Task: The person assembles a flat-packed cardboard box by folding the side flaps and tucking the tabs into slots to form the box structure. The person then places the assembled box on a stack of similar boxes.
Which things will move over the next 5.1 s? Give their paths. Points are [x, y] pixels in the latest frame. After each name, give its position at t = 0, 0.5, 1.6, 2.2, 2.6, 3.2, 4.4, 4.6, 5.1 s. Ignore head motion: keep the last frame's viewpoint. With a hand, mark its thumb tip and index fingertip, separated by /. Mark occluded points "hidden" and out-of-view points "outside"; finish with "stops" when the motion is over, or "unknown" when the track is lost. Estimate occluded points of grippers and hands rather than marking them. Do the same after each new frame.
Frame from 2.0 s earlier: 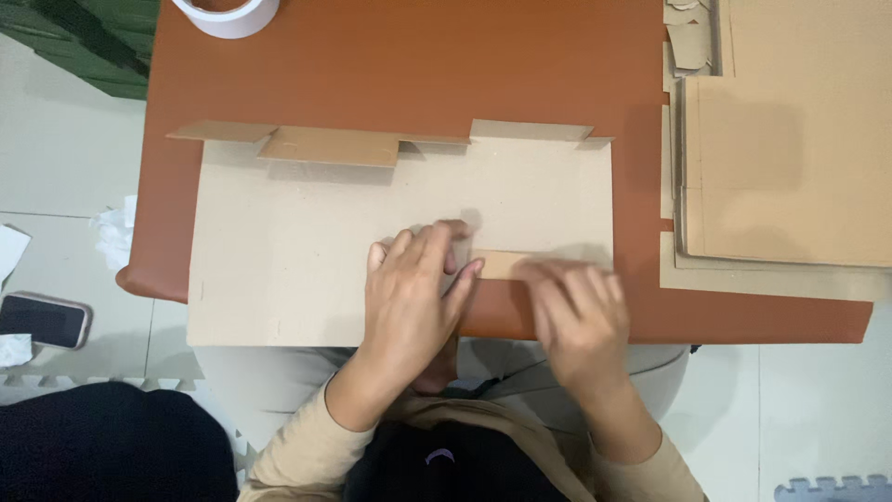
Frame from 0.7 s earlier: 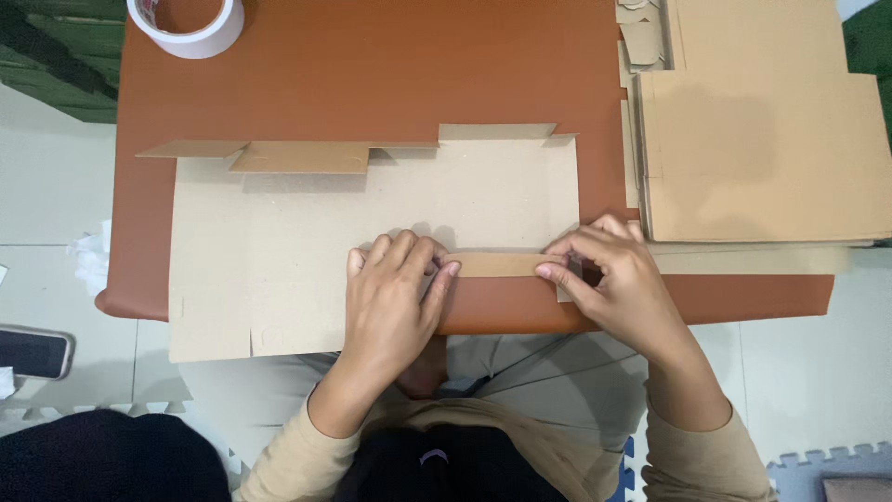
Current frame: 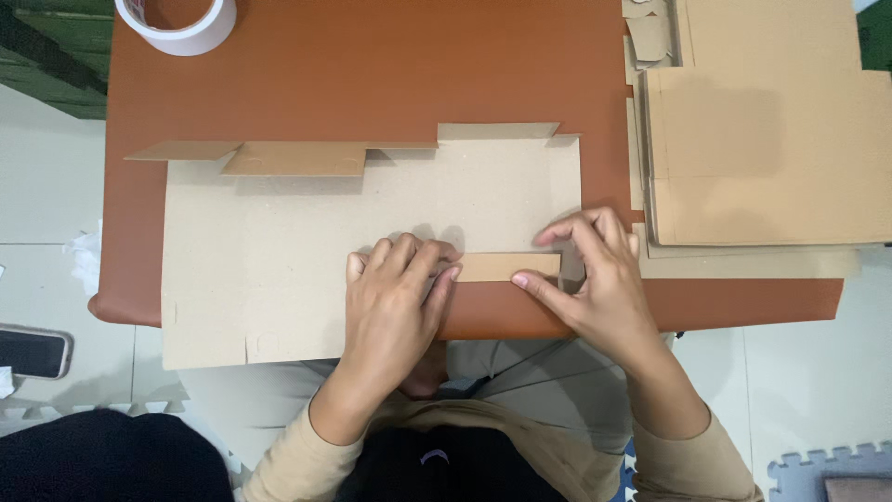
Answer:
brown cardboard box blank: [374, 227] [374, 224] [366, 238] [376, 259] [375, 252] [374, 254] [488, 236] [493, 233] [499, 230]
left hand: [453, 274]/[453, 265] [436, 293]/[435, 269] [336, 354]/[350, 288] [372, 361]/[357, 322] [371, 299]/[373, 268] [363, 296]/[367, 301] [324, 340]/[359, 326] [314, 334]/[355, 318] [408, 394]/[389, 309]
right hand: [514, 280]/[540, 246] [563, 281]/[546, 249] [433, 342]/[422, 316] [421, 312]/[416, 314] [425, 312]/[415, 314] [414, 332]/[391, 311] [504, 324]/[483, 272] [479, 328]/[466, 291] [486, 308]/[478, 301]

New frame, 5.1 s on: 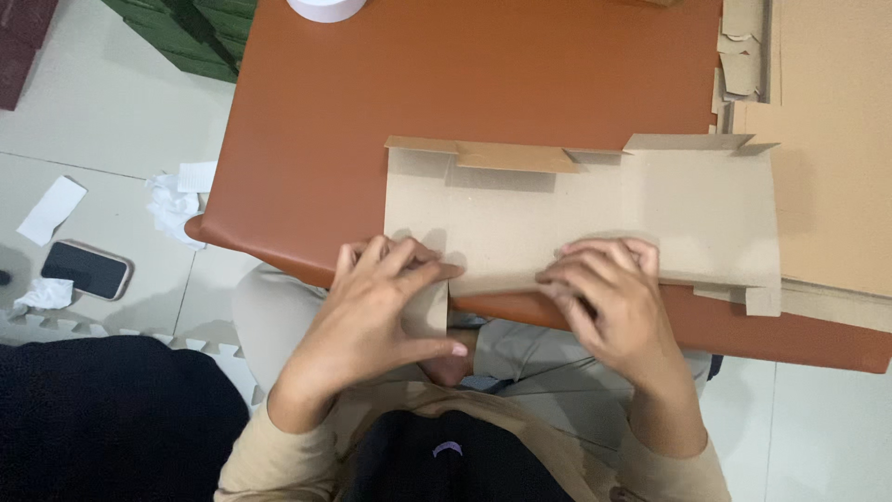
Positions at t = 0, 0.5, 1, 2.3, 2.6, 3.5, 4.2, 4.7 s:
brown cardboard box blank: [578, 218] [578, 215] [568, 209] [569, 222] [563, 217] [566, 208] [579, 217] [446, 181]
left hand: [466, 355]/[461, 274] [463, 269]/[446, 265] [447, 246]/[466, 232] [386, 293]/[396, 287] [398, 264]/[381, 250] [377, 243]/[404, 224] [407, 271]/[387, 193] [287, 221]/[253, 186]
right hand: [550, 290]/[542, 283] [544, 256]/[566, 243] [530, 295]/[515, 269] [448, 300]/[428, 274] [437, 264]/[450, 251] [395, 301]/[378, 264] [792, 327]/[776, 289] [598, 295]/[592, 291]

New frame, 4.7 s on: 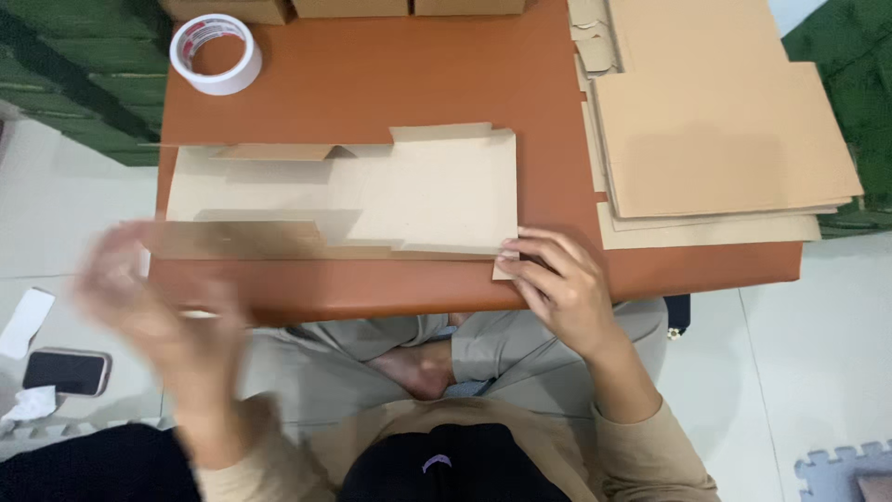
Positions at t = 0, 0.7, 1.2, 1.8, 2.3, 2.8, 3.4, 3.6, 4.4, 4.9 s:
left hand: [193, 263]/[148, 238] [490, 289]/[484, 265] [496, 279]/[491, 256] [485, 268]/[481, 274] [462, 277]/[465, 278] [482, 277]/[479, 275] [485, 276]/[480, 288] [484, 276]/[478, 291] [482, 275]/[476, 293] [483, 271]/[476, 281]
right hand: [508, 268]/[502, 266] [506, 252]/[509, 235] [508, 254]/[503, 249] [531, 199]/[506, 136] [519, 272]/[517, 264] [505, 265]/[499, 267] [501, 254]/[494, 263] [501, 256]/[492, 264] stops

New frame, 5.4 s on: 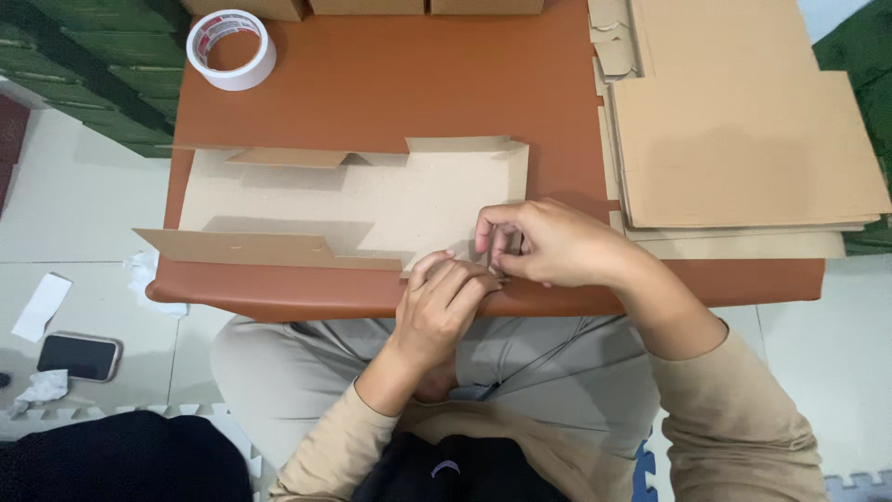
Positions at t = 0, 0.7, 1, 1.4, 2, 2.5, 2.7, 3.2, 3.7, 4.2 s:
brown cardboard box blank: [354, 208] [392, 233] [423, 240] [478, 189] [427, 179] [422, 184] [419, 182] [418, 179] stops
left hand: [493, 285]/[494, 288] [491, 342]/[495, 362] [496, 348]/[501, 379] [420, 297]/[423, 303] [389, 323]/[383, 328] [353, 308]/[344, 310] [354, 301]/[349, 305] [343, 299]/[342, 304] [347, 294]/[344, 300] [351, 294]/[349, 300]
right hand: [500, 263]/[489, 255] [587, 255]/[553, 207] [606, 270]/[601, 208] [599, 287]/[572, 282] [415, 308]/[413, 310] [369, 310]/[374, 313] [361, 316]/[374, 322] [358, 311]/[367, 322] [354, 310]/[361, 318] [356, 315]/[362, 318]

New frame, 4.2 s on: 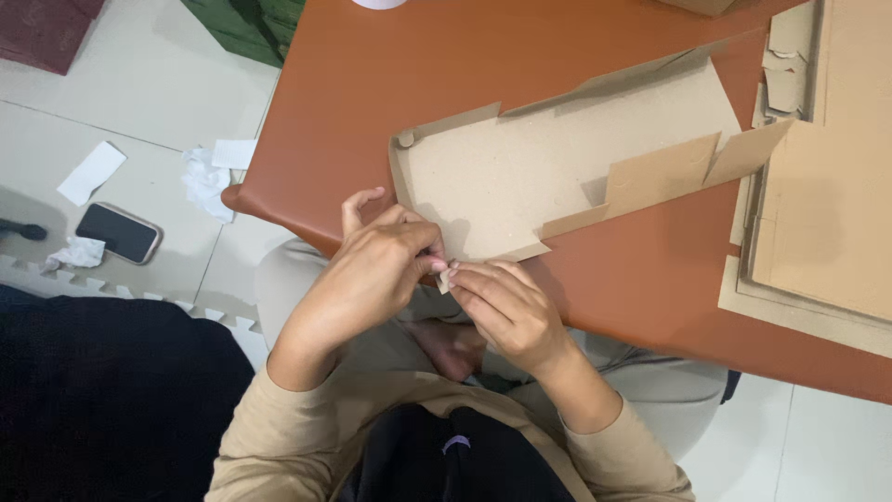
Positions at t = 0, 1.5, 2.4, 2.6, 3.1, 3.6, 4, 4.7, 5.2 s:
brown cardboard box blank: [564, 163] [560, 164] [566, 175] [523, 180] [471, 170] [483, 171] [505, 179] [511, 160] [513, 158]
left hand: [440, 263]/[434, 269] [437, 261]/[457, 242] [421, 305]/[418, 263] [369, 260]/[363, 256] [539, 224]/[541, 173] [551, 253]/[553, 265] [598, 270]/[597, 271] [588, 245]/[584, 253] [596, 248]/[598, 246]
right hand: [454, 291]/[452, 294] [440, 286]/[442, 272] [437, 274]/[428, 282] [482, 291]/[494, 243] [627, 259]/[654, 251] [617, 251]/[624, 238] [635, 258]/[610, 260] [628, 231]/[607, 233] [627, 236]/[601, 232]

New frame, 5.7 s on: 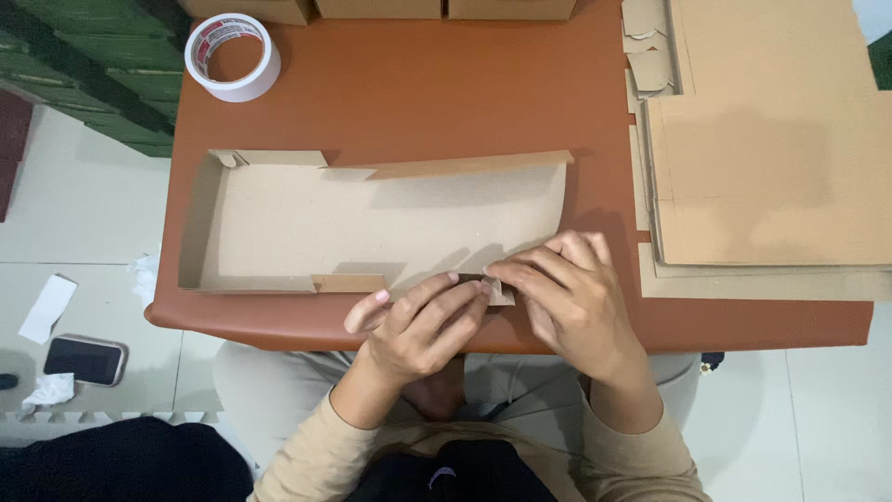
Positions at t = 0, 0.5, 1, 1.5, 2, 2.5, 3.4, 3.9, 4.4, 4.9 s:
brown cardboard box blank: [382, 229] [379, 229] [368, 239] [370, 238] [381, 223] [381, 212] [428, 195] [441, 192] [495, 207] [491, 214]
left hand: [478, 298]/[478, 304] [470, 302]/[484, 304] [471, 307]/[482, 313] [480, 313]/[485, 308] [492, 313]/[484, 303] [468, 310]/[476, 318] [507, 339]/[506, 322] [515, 356]/[493, 329] [458, 337]/[463, 332] [442, 329]/[440, 336]
right hand: [519, 269]/[489, 272] [509, 277]/[492, 285] [506, 295]/[487, 297] [496, 289]/[491, 297] [498, 276]/[499, 289] [576, 197]/[599, 114] [546, 341]/[549, 294] [563, 262]/[522, 248] [517, 303]/[517, 308] [476, 345]/[480, 354]

